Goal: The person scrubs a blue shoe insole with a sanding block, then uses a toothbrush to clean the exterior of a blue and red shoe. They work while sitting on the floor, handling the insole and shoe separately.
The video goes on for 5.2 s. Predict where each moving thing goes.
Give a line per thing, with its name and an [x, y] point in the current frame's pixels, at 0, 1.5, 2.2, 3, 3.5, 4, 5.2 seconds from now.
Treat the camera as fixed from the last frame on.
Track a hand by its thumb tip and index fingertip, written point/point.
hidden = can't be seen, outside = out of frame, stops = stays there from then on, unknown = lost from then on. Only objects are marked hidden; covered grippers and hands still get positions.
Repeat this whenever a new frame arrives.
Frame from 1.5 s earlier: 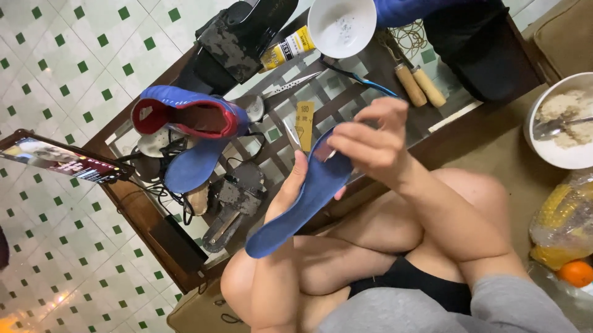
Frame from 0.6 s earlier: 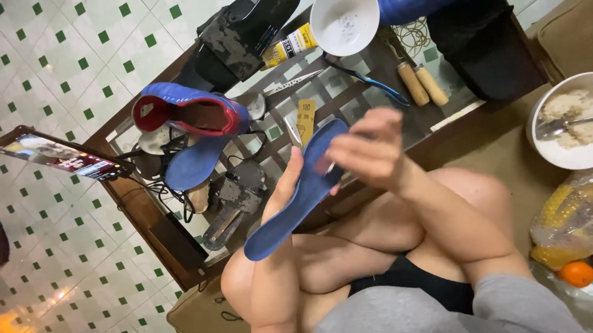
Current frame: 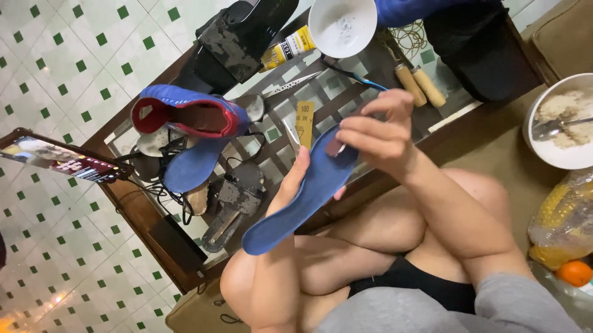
small reddish-brown sandpaper piece: [337, 145] [337, 140] [315, 201] [350, 113] [343, 131] [325, 182] [329, 159]
left hand: [297, 136]/[338, 168] [293, 129]/[336, 153] [296, 131]/[327, 154] [286, 143]/[322, 144] [288, 144]/[325, 143] [294, 143]/[324, 160] [291, 137]/[328, 160]
right hand: [337, 145]/[335, 137] [336, 135]/[339, 132] [315, 189]/[316, 188] [361, 96]/[354, 107] [342, 122]/[345, 123] [325, 174]/[324, 174] [328, 152]/[326, 150]

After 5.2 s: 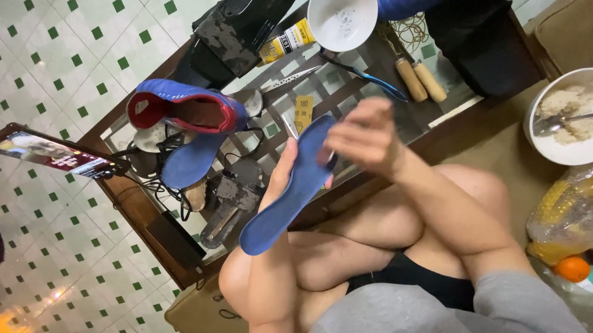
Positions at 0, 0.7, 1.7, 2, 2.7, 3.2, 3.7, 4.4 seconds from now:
blue shoe insole: [294, 190] [299, 189] [300, 189] [307, 190] [302, 189] [304, 188] [303, 185] [307, 189]
small reddish-brown sandpaper piece: [328, 154] [312, 189] [311, 199] [336, 138] [316, 179] [319, 168] [318, 190] [341, 137]
left hand: [289, 132]/[327, 155] [296, 143]/[328, 146] [297, 134]/[329, 154] [298, 135]/[339, 158] [296, 134]/[339, 147] [295, 133]/[333, 153] [298, 143]/[332, 143] [295, 129]/[342, 158]
right hand: [326, 147]/[325, 145] [313, 181]/[311, 182] [311, 193]/[313, 191] [333, 142]/[329, 135] [318, 182]/[317, 177] [329, 190]/[319, 163] [321, 184]/[316, 184] [340, 132]/[339, 128]

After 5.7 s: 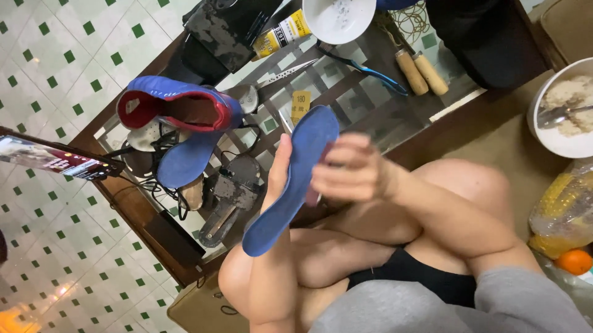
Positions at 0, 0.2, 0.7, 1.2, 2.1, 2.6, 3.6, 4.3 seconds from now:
blue shoe insole: [296, 182] [295, 186] [295, 188] [293, 188] [298, 190] [274, 134] [300, 160] [304, 168]
small reddish-brown sandpaper piece: [315, 193] [336, 137] [331, 147] [324, 164] [337, 128] [341, 107] [308, 174] [322, 159]
left hand: [279, 141]/[314, 146] [278, 129]/[333, 147] [282, 130]/[332, 137] [272, 136]/[323, 137] [282, 131]/[328, 162] [228, 146]/[263, 110] [276, 148]/[311, 138] [285, 149]/[314, 127]
right hand: [315, 185]/[312, 187] [334, 130]/[335, 128] [329, 141]/[329, 139] [325, 155]/[326, 157] [340, 134]/[338, 133] [343, 110]/[342, 105] [305, 189]/[307, 162] [322, 151]/[323, 149]

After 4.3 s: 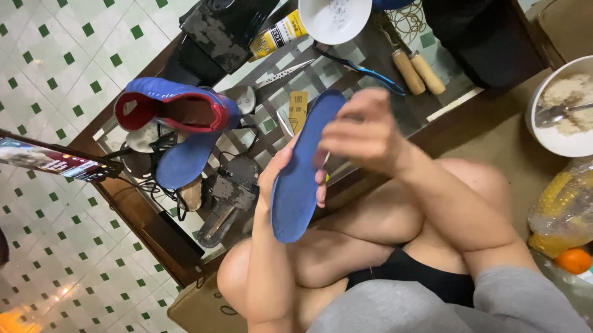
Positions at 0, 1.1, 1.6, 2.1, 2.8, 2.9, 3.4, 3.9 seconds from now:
blue shoe insole: [304, 166] [311, 170] [311, 174] [310, 175] [313, 177] [314, 178] [316, 190] [317, 189]
small reddish-brown sandpaper piece: [322, 157] [336, 117] [329, 137] [313, 170] [340, 137] [347, 127] [350, 144] [340, 157]
left hand: [285, 148]/[314, 125] [296, 149]/[329, 127] [299, 149]/[332, 123] [300, 150]/[329, 123] [301, 152]/[331, 123] [303, 153]/[331, 124] [309, 163]/[336, 137] [308, 164]/[332, 135]
right hand: [321, 150]/[323, 147] [334, 120]/[338, 108] [332, 140]/[330, 126] [319, 188]/[316, 161] [339, 131]/[340, 127] [348, 124]/[347, 117] [357, 142]/[347, 139] [339, 152]/[337, 152]

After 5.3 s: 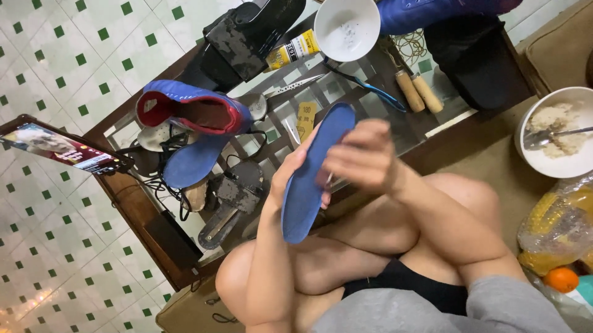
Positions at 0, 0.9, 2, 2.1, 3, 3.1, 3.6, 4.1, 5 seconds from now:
blue shoe insole: [312, 172] [313, 176] [313, 179] [315, 178] [315, 179] [317, 179] [317, 178] [315, 177] [315, 184]
small reddish-brown sandpaper piece: [324, 176] [315, 196] [344, 132] [360, 106] [330, 156] [327, 167] [328, 160] [381, 92] [324, 183]
left hand: [301, 151]/[324, 121] [303, 156]/[322, 125] [307, 155]/[331, 128] [304, 156]/[330, 129] [310, 155]/[335, 130] [310, 153]/[334, 125] [311, 155]/[335, 128] [304, 162]/[332, 129] [305, 156]/[329, 136]
right hand: [327, 170]/[325, 167] [313, 190]/[312, 186] [340, 123]/[339, 125] [371, 92]/[364, 98] [335, 157]/[332, 147] [319, 201]/[318, 174] [330, 167]/[330, 150] [381, 88]/[374, 84] [318, 187]/[319, 188]

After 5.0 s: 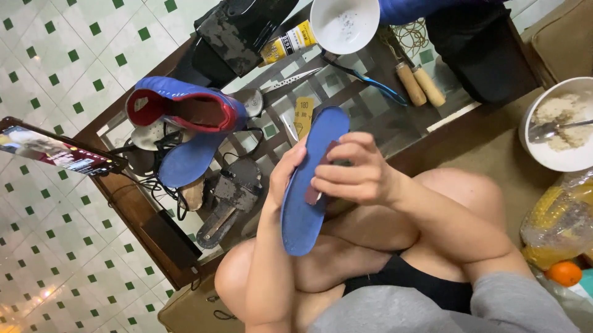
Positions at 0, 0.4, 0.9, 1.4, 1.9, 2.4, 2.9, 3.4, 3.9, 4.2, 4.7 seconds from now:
blue shoe insole: [310, 180] [311, 180] [306, 182] [323, 181] [307, 172] [306, 177] stops
small reddish-brown sandpaper piece: [319, 180] [320, 185] [318, 184] [358, 89] [309, 184] [326, 160] [325, 153] [333, 137] [335, 124] [337, 140] [335, 140]
left hand: [299, 152]/[324, 130] [305, 150]/[324, 125] [297, 153]/[320, 128] [311, 167]/[319, 122] [302, 138]/[312, 130] [308, 141]/[315, 134] [310, 139]/[319, 132] [308, 140]/[317, 133] [310, 141]/[317, 134] stops
right hand: [312, 185]/[314, 186] [317, 186]/[320, 182] [318, 178]/[318, 176] [371, 85]/[362, 85] [317, 170]/[315, 177] [321, 167]/[318, 167] [314, 151]/[316, 155] [326, 140]/[322, 142] [336, 111]/[334, 114] [333, 143]/[327, 145] [339, 137]/[328, 136]

